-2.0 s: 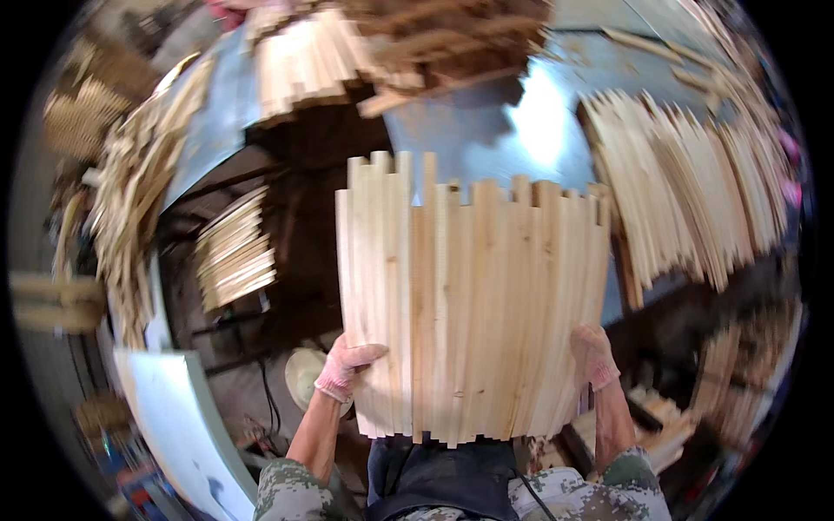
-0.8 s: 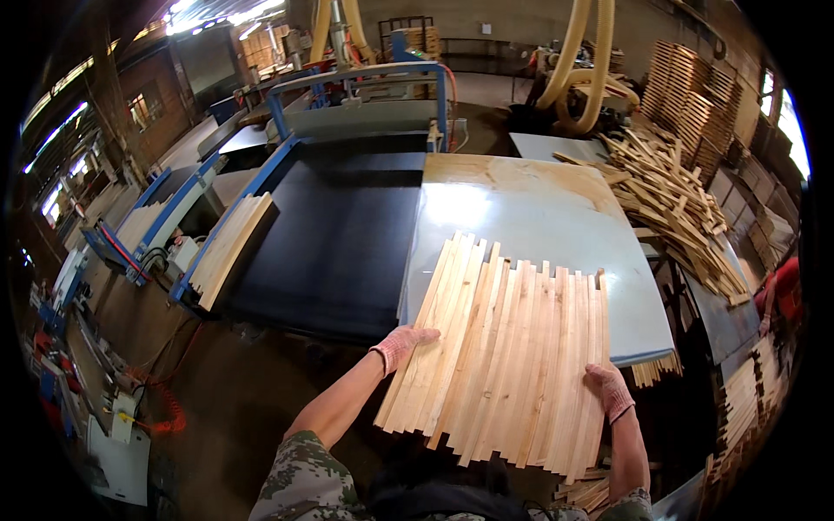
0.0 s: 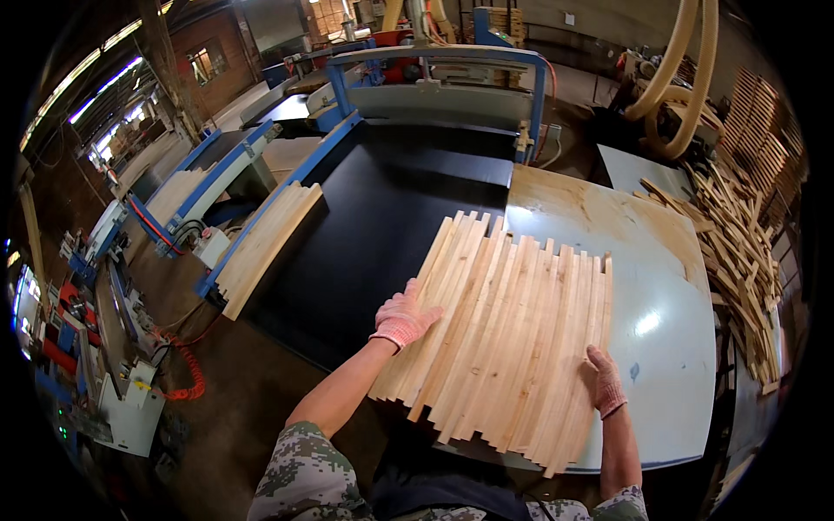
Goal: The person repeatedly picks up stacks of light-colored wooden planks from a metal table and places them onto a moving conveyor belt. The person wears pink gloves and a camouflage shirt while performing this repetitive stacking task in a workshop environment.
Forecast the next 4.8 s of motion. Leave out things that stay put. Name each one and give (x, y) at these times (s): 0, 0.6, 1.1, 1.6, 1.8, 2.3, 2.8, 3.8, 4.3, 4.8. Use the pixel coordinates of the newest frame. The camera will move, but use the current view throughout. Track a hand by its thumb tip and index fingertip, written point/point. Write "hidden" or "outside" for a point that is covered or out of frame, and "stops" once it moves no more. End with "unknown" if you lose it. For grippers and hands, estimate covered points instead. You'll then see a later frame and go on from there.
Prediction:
wide bunch of light wooden planks: (502, 336) (349, 276) (336, 267) (360, 280) (365, 284) (430, 326) stops
left hand: (441, 309)/(407, 280) (308, 263)/(289, 243) (297, 252)/(281, 234) (296, 250)/(282, 235) (311, 252)/(313, 238) (517, 505)/(522, 505) outside (678, 490)/(670, 489) (713, 470)/(708, 464) (729, 461)/(732, 448)
right hand: (591, 345)/(586, 344) (431, 283)/(442, 289) (409, 263)/(428, 275) (408, 340)/(440, 313) (420, 415)/(436, 393) outside outside outside unknown

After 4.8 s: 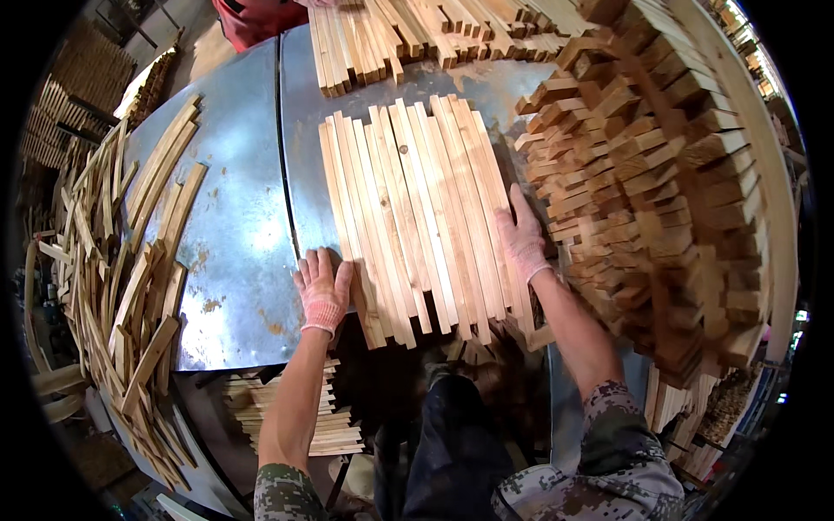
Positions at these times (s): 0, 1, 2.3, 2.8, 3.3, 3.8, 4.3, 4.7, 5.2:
bunch of knotted wooden planks: (424, 219) (416, 329) outside outside outside outside outside outside outside
left hand: (348, 266)/(319, 250) (378, 375)/(346, 344) outside outside outside outside outside outside outside
right hand: (496, 212)/(516, 185) (487, 324)/(484, 323) outside outside outside outside outside outside outside

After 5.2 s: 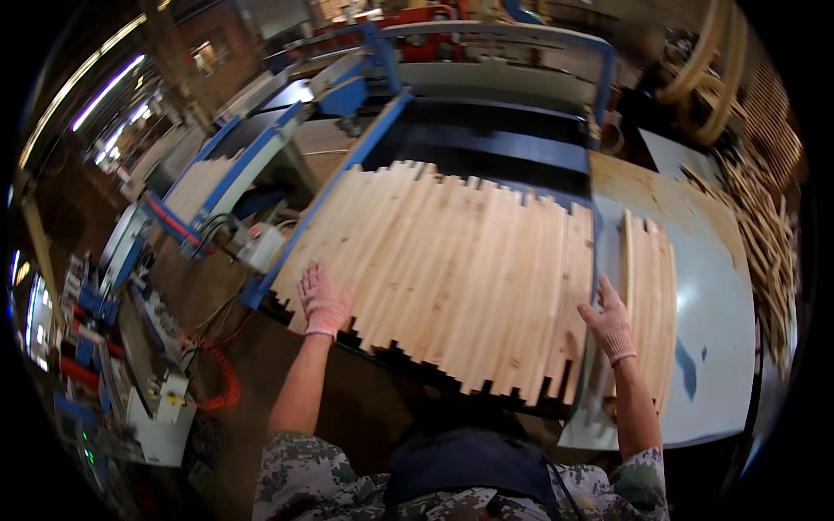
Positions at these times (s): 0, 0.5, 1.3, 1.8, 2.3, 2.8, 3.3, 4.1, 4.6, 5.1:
bunch of knotted wooden planks: (541, 297) (540, 295) (549, 153) stops
left hand: (352, 286)/(321, 259) (276, 259)/(251, 240) (376, 403)/(373, 401) (372, 417)/(370, 417) (386, 421)/(387, 422) (391, 437)/(393, 436) (396, 432)/(397, 418) (391, 434)/(390, 425) stops
right hand: (582, 310)/(602, 278) (576, 311)/(605, 286) (570, 334)/(597, 316) (575, 336)/(600, 317) (581, 334)/(603, 313) (590, 331)/(607, 309) (587, 334)/(607, 312) stops

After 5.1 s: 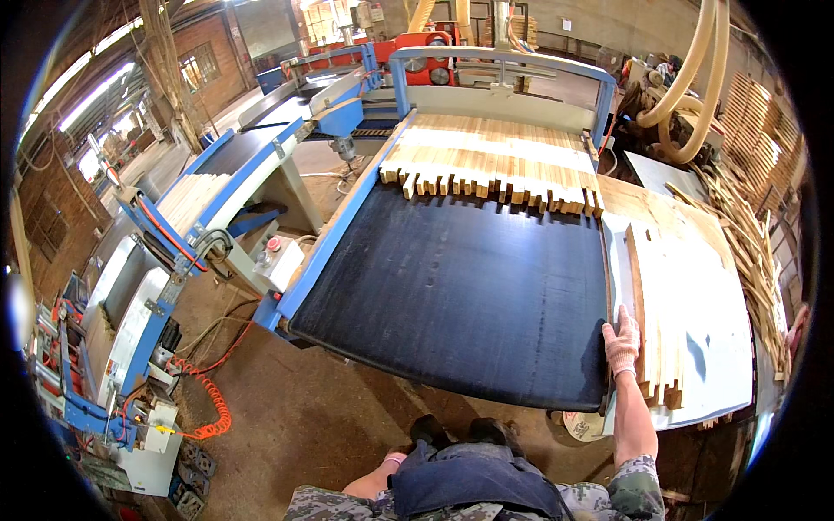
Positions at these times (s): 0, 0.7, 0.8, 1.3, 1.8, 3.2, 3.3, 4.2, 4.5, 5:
left hand: (414, 459)/(408, 453) (413, 452)/(406, 448) (414, 444)/(407, 443) (445, 414)/(438, 418) (502, 426)/(491, 428) (663, 474)/(654, 473) (664, 480)/(655, 480) (651, 510)/(645, 511) (651, 501)/(643, 500) (661, 500)/(652, 497)
right hand: (610, 327)/(626, 307) (605, 326)/(623, 308) (603, 325)/(622, 309) (541, 428)/(557, 403) outside unknown

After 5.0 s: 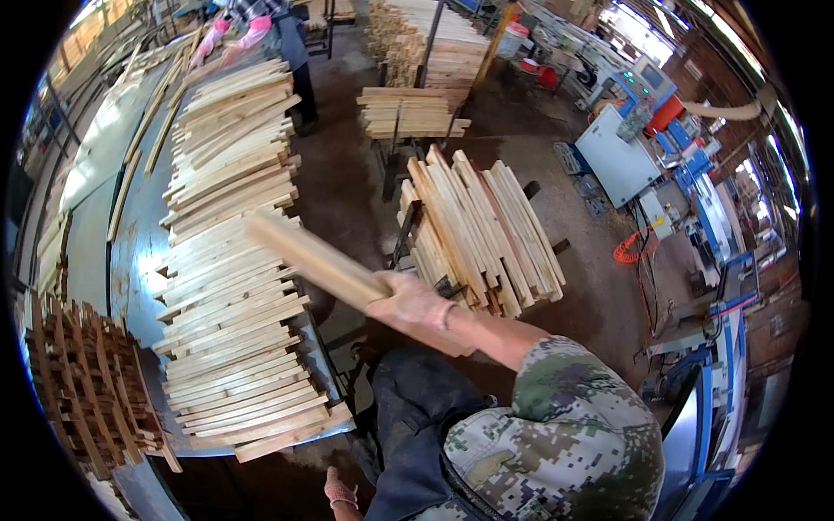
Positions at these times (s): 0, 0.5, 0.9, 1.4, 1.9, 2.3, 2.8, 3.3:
small handful of wooden planks: (358, 284) (519, 227) (493, 204) (493, 204) (493, 204) (493, 204) (493, 204) hidden
single tan wooden plank: (294, 435) (294, 435) (294, 435) (293, 435) (290, 434) (263, 434) (242, 443) (240, 446)
left hand: (331, 467)/(342, 465) (351, 449)/(359, 452) (350, 447)/(357, 452) (308, 424)/(306, 430) (304, 431)/(290, 441) (290, 433)/(282, 438) (268, 457)/(270, 451) (254, 452)/(262, 448)
right hand: (373, 306)/(373, 286) (521, 235)/(532, 234) (511, 232)/(514, 233) (448, 229)/(449, 211) (344, 306)/(343, 284) (299, 257)/(300, 234) (313, 293)/(314, 279) (245, 300)/(237, 284)

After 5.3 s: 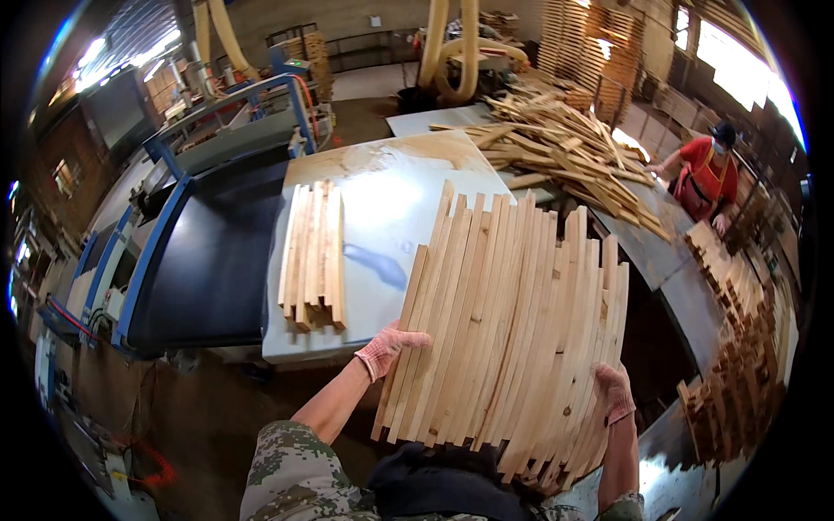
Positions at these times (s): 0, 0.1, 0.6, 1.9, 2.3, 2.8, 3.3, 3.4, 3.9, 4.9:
narrow bunch of light wooden planks: (313, 254) (313, 254) (313, 254) (225, 274) (176, 285) (160, 282) (159, 282) (159, 281) (158, 280) (147, 272)
large bunch of uneven wooden planks: (508, 332) (485, 316) (466, 273) (330, 273) (248, 279) (247, 281) (239, 278) (235, 279) (230, 274) (216, 272)
single tan wooden plank: (397, 341) (381, 328) (378, 287) (233, 280) (176, 291) (173, 294) (173, 293) (174, 293) (175, 292) hidden
left hand: (433, 341)/(434, 324) (411, 318)/(412, 311) (403, 249)/(382, 260) (222, 277)/(202, 271) (169, 285)/(157, 282) (167, 349)/(161, 345) (180, 343)/(163, 337) (179, 344)/(165, 339) (169, 347)/(169, 343) (161, 347)/(156, 343)
right hand: (606, 372)/(600, 355) (582, 334)/(576, 319) (551, 269)/(546, 267) (383, 247)/(388, 245) (276, 255)/(291, 253) (277, 254)/(283, 254) (275, 254)/(284, 254) (272, 255)/(281, 254) (267, 255)/(278, 254) (244, 249)/(256, 250)

